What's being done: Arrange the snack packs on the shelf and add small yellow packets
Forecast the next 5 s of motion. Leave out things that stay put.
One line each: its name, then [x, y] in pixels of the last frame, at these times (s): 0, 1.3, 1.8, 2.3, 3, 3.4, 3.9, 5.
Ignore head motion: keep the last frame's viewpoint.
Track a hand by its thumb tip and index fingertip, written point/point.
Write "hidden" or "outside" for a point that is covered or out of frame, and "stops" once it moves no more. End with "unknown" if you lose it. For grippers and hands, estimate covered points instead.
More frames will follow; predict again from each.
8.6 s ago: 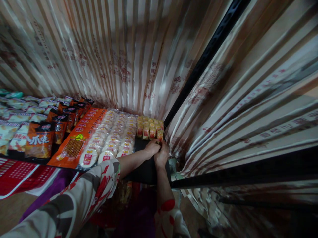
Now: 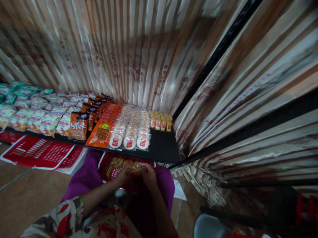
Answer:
small yellow snack packet: [136, 171] [164, 151] [167, 147] [171, 144] [174, 140] [175, 140] [176, 133] [174, 122]
left hand: [132, 178]/[132, 173] [163, 158]/[160, 155] [162, 151]/[164, 152] [165, 148]/[169, 148] [169, 141]/[170, 138] [170, 138]/[172, 132] stops
right hand: [142, 169]/[140, 167] [165, 156]/[166, 153] [165, 152]/[168, 148] [169, 147]/[172, 144] [173, 141]/[176, 139] [174, 141]/[176, 139] [175, 135]/[179, 133] [175, 125]/[178, 120]

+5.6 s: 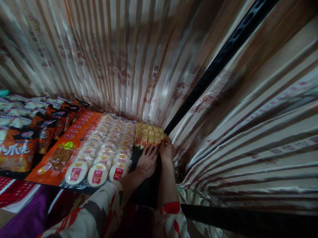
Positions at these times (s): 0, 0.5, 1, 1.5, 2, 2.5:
left hand: [156, 161]/[159, 152] [157, 161]/[161, 152] [157, 160]/[159, 151] [156, 159]/[159, 152] [155, 170]/[157, 161] [152, 164]/[155, 156]
right hand: [164, 143]/[163, 138] [160, 149]/[161, 143] [162, 156]/[162, 150] [161, 157]/[161, 151] [160, 162]/[160, 156] [158, 153]/[159, 148]

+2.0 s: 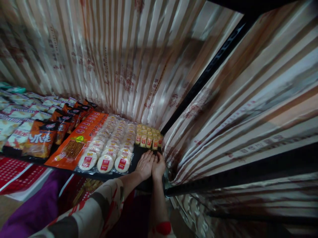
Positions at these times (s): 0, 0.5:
right hand: [157, 157]/[157, 153] [155, 149]/[156, 146]

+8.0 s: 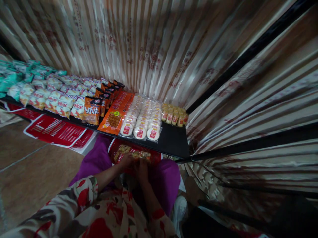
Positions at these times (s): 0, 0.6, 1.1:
small yellow snack packet: [137, 157] [147, 155] [161, 153]
left hand: [136, 161]/[136, 161] [143, 157]/[145, 156] [156, 154]/[157, 152]
right hand: [135, 162]/[137, 159] [143, 162]/[144, 161] unknown

